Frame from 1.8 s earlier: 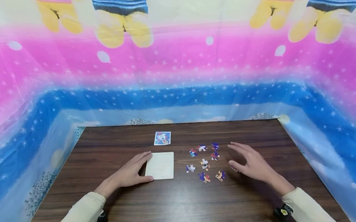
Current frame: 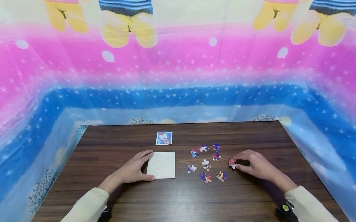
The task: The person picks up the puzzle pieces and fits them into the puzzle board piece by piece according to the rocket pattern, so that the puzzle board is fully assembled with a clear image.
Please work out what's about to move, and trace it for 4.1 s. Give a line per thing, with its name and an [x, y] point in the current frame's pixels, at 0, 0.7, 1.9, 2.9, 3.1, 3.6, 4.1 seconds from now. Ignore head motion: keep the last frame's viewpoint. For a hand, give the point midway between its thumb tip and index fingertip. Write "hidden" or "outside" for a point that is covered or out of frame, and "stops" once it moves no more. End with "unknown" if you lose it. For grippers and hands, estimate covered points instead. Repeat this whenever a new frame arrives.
red corner puzzle piece: [233, 163] [211, 153] [160, 158] [154, 157] stops
right hand: [228, 160] [207, 152] [159, 155] [154, 155] [155, 155] [171, 150] [195, 143]

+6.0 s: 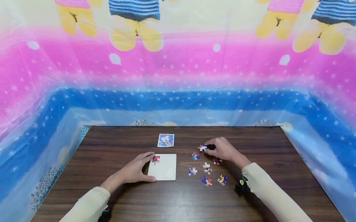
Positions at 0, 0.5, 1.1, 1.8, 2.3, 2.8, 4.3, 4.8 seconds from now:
white and purple puzzle piece with red tip: [202, 148] [188, 147] [169, 154] [163, 158] stops
right hand: [199, 146] [185, 146] [168, 152] [163, 156] [163, 156] [162, 157] [163, 155] [182, 149]

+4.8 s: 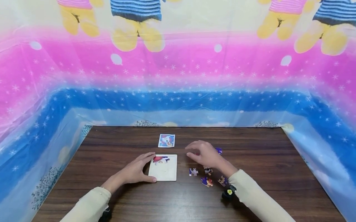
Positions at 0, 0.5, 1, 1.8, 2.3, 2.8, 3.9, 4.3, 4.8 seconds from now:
dark purple corner puzzle piece: [219, 151] [219, 151] [219, 151] [219, 151] [219, 150] [205, 148] [174, 158] [171, 159] [170, 159]
right hand: [183, 149] [205, 146] [214, 147] [214, 149] [214, 147] [201, 145] [172, 156] [169, 157] [169, 157]

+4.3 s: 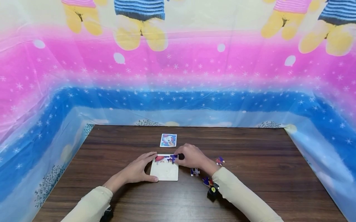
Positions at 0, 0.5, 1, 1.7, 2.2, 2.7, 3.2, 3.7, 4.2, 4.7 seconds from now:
white puzzle piece with purple edge: [195, 172] [195, 172] [195, 172] [195, 172] [195, 172] [194, 172] [195, 172] [195, 171] [185, 165] [170, 164]
right hand: [171, 156] [170, 156] [170, 157] [177, 154] [188, 161] [191, 167] [191, 168] [191, 168] [182, 164] [168, 162]

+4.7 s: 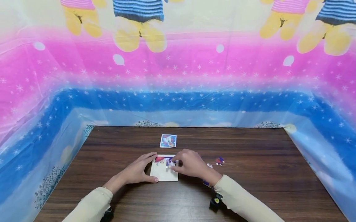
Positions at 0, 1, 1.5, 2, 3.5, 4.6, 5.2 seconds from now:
white puzzle piece with purple edge: [170, 164] [158, 165] stops
right hand: [168, 162] [157, 164] [157, 165] [157, 163] [207, 159] [206, 164] [204, 159]

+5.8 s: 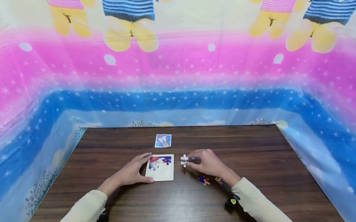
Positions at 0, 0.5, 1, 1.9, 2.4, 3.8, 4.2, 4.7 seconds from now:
white and yellow puzzle piece: [185, 160] [169, 163] [161, 165] stops
right hand: [183, 158] [168, 161] [161, 162] [158, 163] [160, 163] [211, 155] stops

